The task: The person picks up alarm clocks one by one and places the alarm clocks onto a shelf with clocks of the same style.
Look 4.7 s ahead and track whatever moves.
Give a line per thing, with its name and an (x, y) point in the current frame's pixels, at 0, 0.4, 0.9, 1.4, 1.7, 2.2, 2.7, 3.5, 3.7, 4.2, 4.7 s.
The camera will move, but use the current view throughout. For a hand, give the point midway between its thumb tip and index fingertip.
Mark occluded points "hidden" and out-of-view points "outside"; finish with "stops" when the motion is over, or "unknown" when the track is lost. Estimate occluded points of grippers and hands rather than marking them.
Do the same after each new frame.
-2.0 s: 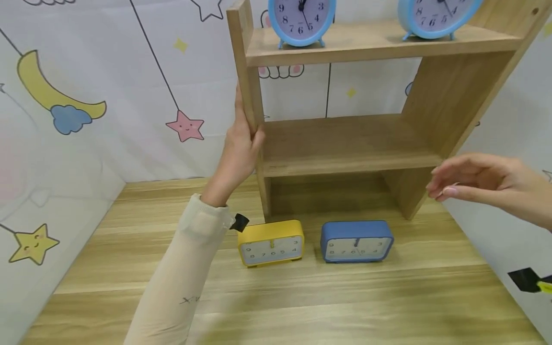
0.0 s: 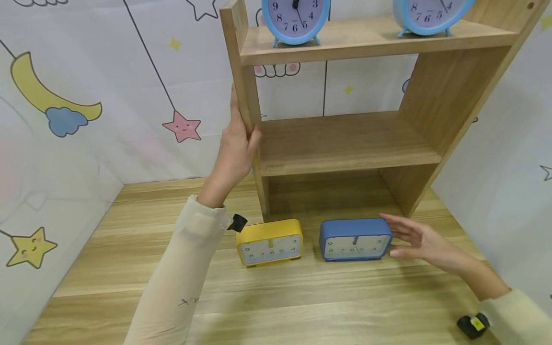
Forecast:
dark blue rectangular alarm clock: (355, 241) (355, 241) (356, 241) (356, 241) (356, 241) (356, 238) (355, 233) (349, 222) (346, 220) (346, 215) (345, 205)
right hand: (381, 231) (379, 232) (378, 233) (379, 233) (379, 232) (380, 228) (379, 220) (375, 210) (373, 208) (374, 202) (373, 194)

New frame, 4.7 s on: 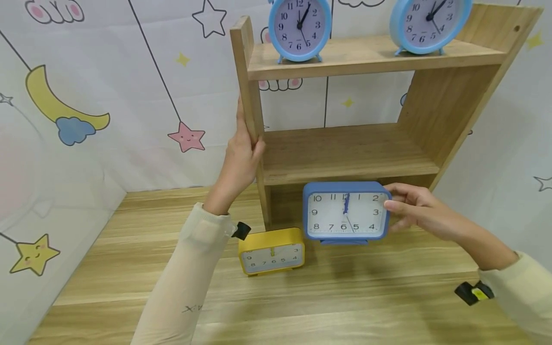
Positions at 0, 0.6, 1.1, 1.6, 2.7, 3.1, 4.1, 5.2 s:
dark blue rectangular alarm clock: (347, 212) (342, 200) (336, 182) (330, 165) (312, 147) (308, 147) stops
right hand: (373, 202) (370, 192) (364, 174) (356, 156) (337, 138) (333, 137) (330, 135) (338, 135)

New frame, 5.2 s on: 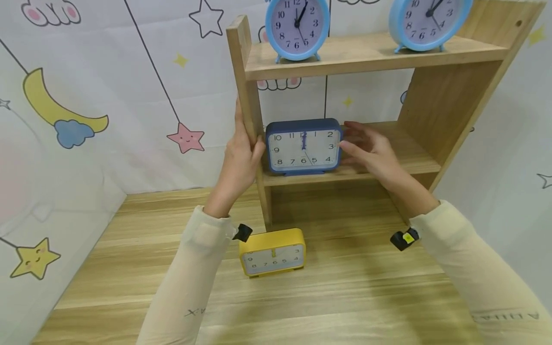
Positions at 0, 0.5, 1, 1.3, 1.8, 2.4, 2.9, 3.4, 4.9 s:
right hand: (338, 134) (365, 147) (358, 177) (349, 193) (333, 212) (312, 231) (301, 238) stops

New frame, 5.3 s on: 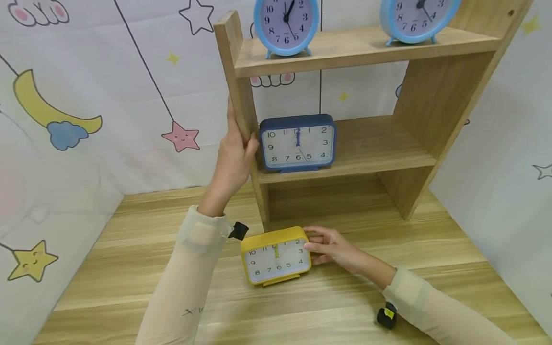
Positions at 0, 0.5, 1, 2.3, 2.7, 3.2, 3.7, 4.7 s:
yellow rectangular alarm clock: (276, 256) (283, 256) (294, 253) (333, 236) (344, 228) (360, 215) (374, 202) (392, 155)
right hand: (297, 237) (304, 236) (315, 234) (358, 222) (367, 216) (387, 205) (401, 192) (421, 150)

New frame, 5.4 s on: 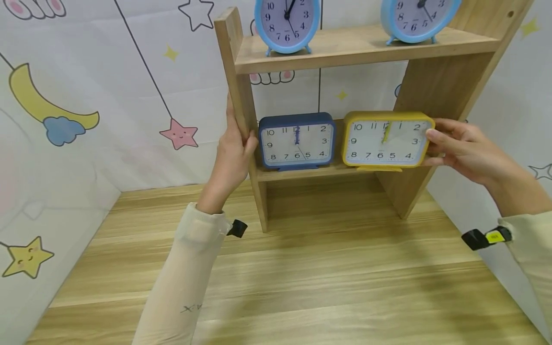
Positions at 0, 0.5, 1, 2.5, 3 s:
yellow rectangular alarm clock: (387, 140) (381, 136) (380, 132) stops
right hand: (414, 132) (407, 125) stops

